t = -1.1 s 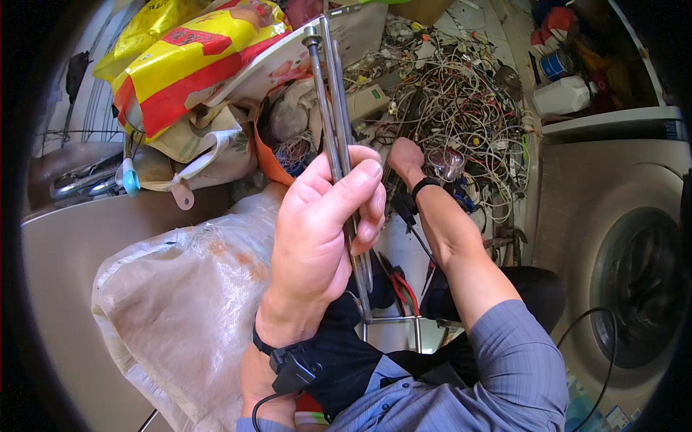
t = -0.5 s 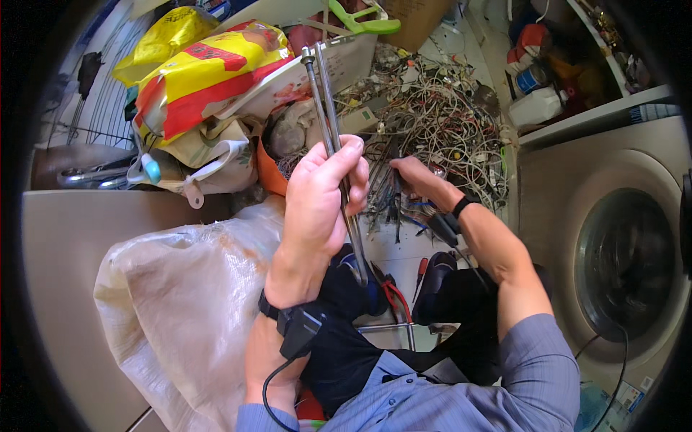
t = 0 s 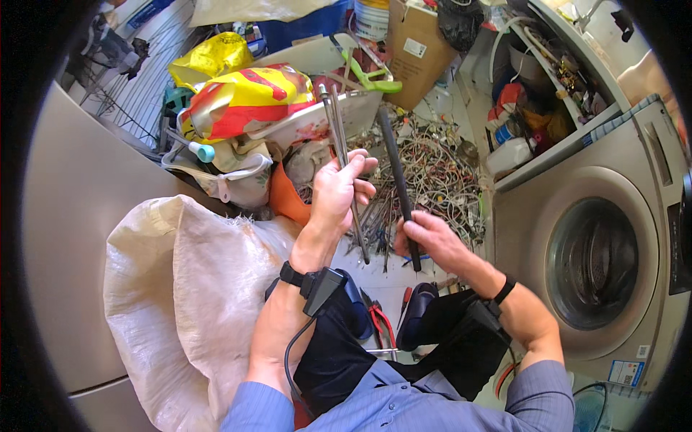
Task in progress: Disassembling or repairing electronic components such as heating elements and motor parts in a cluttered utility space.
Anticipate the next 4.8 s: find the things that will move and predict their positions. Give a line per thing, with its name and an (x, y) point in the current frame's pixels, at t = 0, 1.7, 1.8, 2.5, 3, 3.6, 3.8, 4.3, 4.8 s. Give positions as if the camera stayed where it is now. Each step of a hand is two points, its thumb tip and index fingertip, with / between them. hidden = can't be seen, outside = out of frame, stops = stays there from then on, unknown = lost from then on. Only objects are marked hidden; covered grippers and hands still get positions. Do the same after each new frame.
bunch of bent metal heating elements: (346, 173) (355, 197) (360, 198) (357, 211) (357, 209) (361, 211) (358, 210) (368, 209) (361, 199)
straight black tube: (399, 189) (482, 198) (485, 206) (455, 300) (451, 305) (457, 306) (458, 310) (465, 315) (451, 230)
left hand: (359, 151)/(366, 151) (343, 148)/(353, 151) (346, 152)/(356, 155) (357, 161)/(366, 165) (359, 163)/(368, 168) (364, 165)/(373, 170) (361, 163)/(371, 169) (372, 166)/(379, 170) (354, 162)/(357, 159)
right hand: (406, 222)/(401, 229) (493, 221)/(494, 224) (500, 230)/(501, 230) (456, 320)/(458, 321) (452, 321)/(455, 323) (456, 326)/(458, 327) (457, 332)/(458, 332) (465, 337)/(466, 335) (469, 251)/(471, 260)

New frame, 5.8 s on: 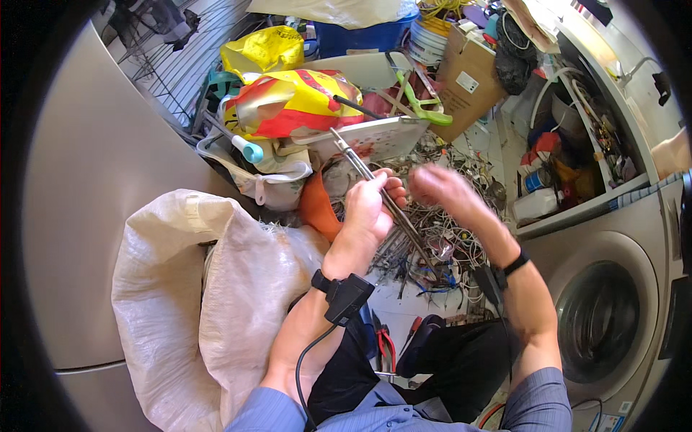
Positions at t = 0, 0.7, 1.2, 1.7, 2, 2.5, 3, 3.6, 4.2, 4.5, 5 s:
bunch of bent metal heating elements: (387, 199) (404, 200) (401, 207) (410, 206) (413, 208) (412, 205) (424, 221) (441, 247) (447, 249) (446, 243) (432, 238)
straight black tube: (358, 108) hidden hidden (377, 130) (377, 130) (377, 130) (377, 130) (377, 130) (377, 130) hidden hidden
thin metal rod with end nut: hidden hidden hidden hidden (415, 256) (412, 265) (481, 234) (486, 234) (479, 249) (484, 258) (460, 351)
left hand: (386, 169)/(392, 167) (408, 177)/(418, 181) (411, 185)/(418, 187) (423, 193)/(426, 194) (429, 198)/(433, 200) (425, 194)/(429, 194) (442, 218)/(443, 218) (460, 244)/(461, 247) (467, 253)/(465, 255) (465, 232)/(459, 243) (449, 228)/(442, 234)
right hand: (424, 167)/(419, 181) (440, 213)/(428, 227) (404, 263)/(407, 266) (419, 258)/(422, 257) (418, 261)/(419, 260) (414, 246)/(412, 250) (494, 214)/(489, 221) (500, 213)/(496, 227) (513, 230)/(518, 218) (507, 272)/(510, 265) (458, 361)/(457, 360)

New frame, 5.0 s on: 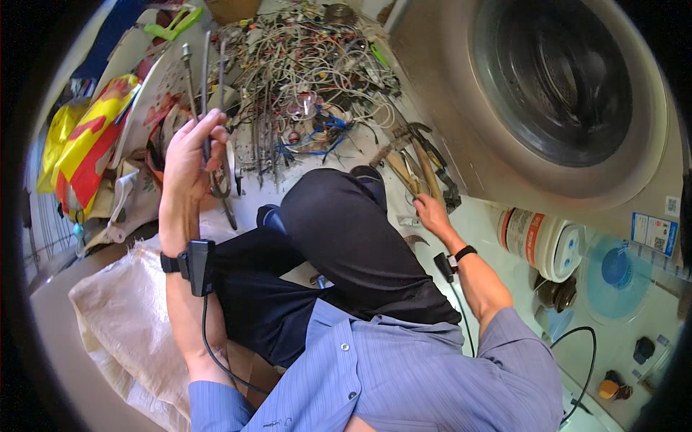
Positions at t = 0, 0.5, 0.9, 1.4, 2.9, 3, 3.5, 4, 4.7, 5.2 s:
bunch of bent metal heating elements: (210, 132) (221, 132) (223, 130) (225, 131) (226, 130) (228, 129) stops
thin metal rod with end nut: (411, 186) (396, 190) (394, 190) (392, 190) (390, 189) (388, 191) (397, 190) stops
left hand: (214, 108)/(221, 115) (224, 110)/(231, 115) (227, 108)/(233, 113) (231, 111)/(234, 116) (227, 112)/(235, 109) (230, 112)/(238, 109) (230, 109)/(239, 109) stops
right hand: (416, 199)/(417, 197) (402, 200)/(402, 204) (398, 202)/(398, 207) (397, 201)/(397, 206) (394, 202)/(395, 208) (395, 201)/(395, 206) (402, 203)/(405, 200) stops

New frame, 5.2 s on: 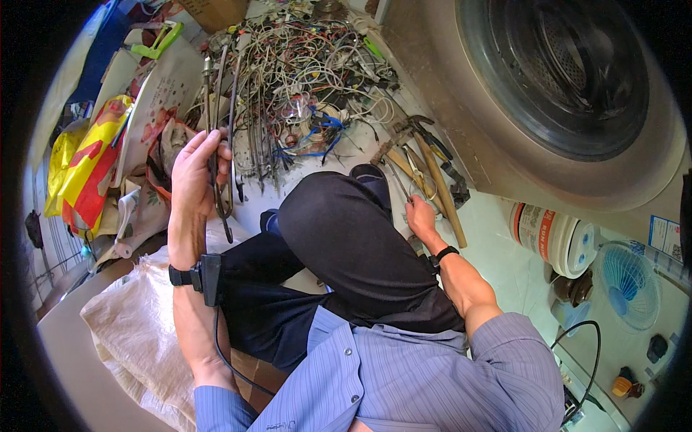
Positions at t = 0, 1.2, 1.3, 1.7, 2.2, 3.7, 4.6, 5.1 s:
bunch of bent metal heating elements: (217, 145) (147, 171) (141, 169) (163, 164) (190, 155) (207, 157) stops
thin metal rod with end nut: (403, 187) (203, 122) (191, 143) (219, 166) (254, 170) (265, 202) stops
left hand: (216, 128)/(225, 128) (135, 152)/(143, 134) (131, 153)/(140, 136) (156, 144)/(167, 131) (196, 138)/(207, 130) (211, 139)/(228, 131) (214, 143)/(229, 131) (216, 142)/(230, 134)
right hand: (407, 202)/(410, 198) (231, 128)/(235, 120) (236, 144)/(239, 138) (250, 183)/(251, 181) (284, 191)/(282, 191) (278, 225)/(281, 242) (276, 219)/(275, 235) (275, 219)/(277, 235)

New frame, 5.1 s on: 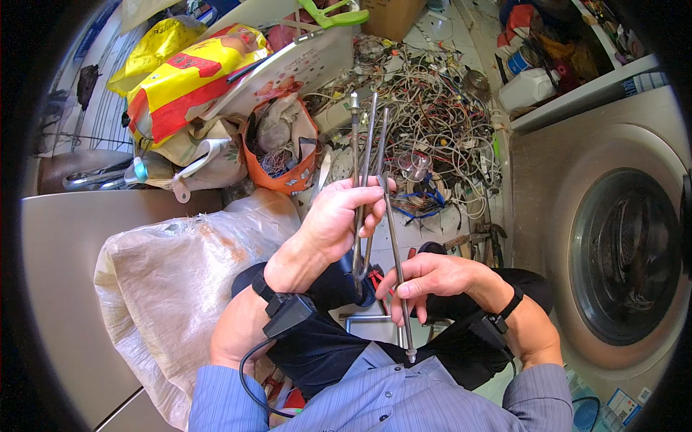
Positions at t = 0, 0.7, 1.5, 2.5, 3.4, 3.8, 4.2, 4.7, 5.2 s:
bunch of bent metal heating elements: (362, 192) (362, 194) (360, 191) (343, 175) (308, 143) (267, 150) (266, 146) (265, 142) (271, 150)
thin metal rod with end nut: (397, 268) (400, 268) (397, 265) (392, 235) (317, 144) (273, 151) (271, 143) (271, 138) (278, 149)
looped heating element with wire leads: hidden hidden hidden hidden (364, 174) (364, 174) (367, 165) (360, 165) (408, 179)
left hand: (378, 185)/(389, 183) (379, 185)/(389, 184) (377, 183)/(388, 184) (361, 157)/(368, 160) (310, 116)/(319, 120) (269, 119)/(276, 122) (273, 122)/(283, 122) (270, 120)/(279, 120) (280, 119)/(285, 123)
right hand: (397, 288)/(381, 295) (399, 288)/(380, 290) (396, 286)/(380, 287) (394, 267)/(388, 273) (392, 166)/(391, 170) (372, 200)/(372, 202) (365, 174)/(380, 177) (363, 161)/(366, 171) (416, 167)/(424, 179)

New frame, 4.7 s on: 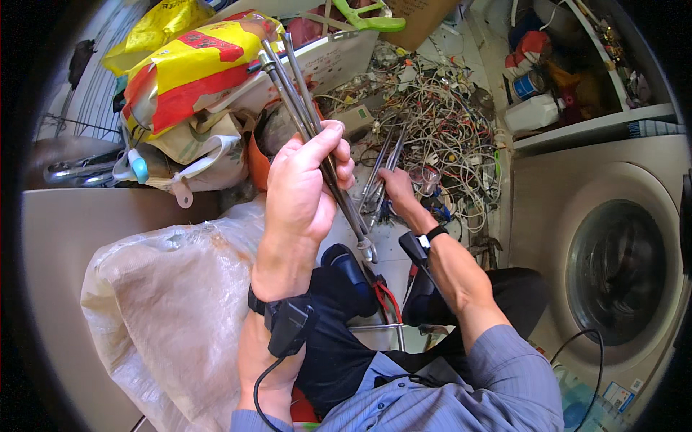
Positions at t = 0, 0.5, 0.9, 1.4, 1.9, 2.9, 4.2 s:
bunch of bent metal heating elements: (319, 146) (331, 157) (332, 159) (330, 154) (330, 160) (372, 164) (423, 221)
thin metal rod with end nut: (327, 143) (339, 157) (340, 153) (335, 151) (333, 157) (375, 164) hidden
looped heating element with wire leads: (383, 175) (431, 194) (462, 171) (462, 145) (496, 141) (451, 187) (451, 233)
left hand: (330, 121)/(338, 123) (349, 123)/(352, 129) (352, 126)/(355, 127) (354, 125)/(354, 129) (349, 122)/(352, 127) (377, 128)/(394, 135) (436, 191)/(446, 198)
right hand: (381, 169)/(382, 180) (434, 180)/(439, 192) (450, 170)/(444, 177) (460, 140)/(464, 137) (487, 119)/(484, 124) (455, 194)/(439, 189) (443, 188)/(431, 181)

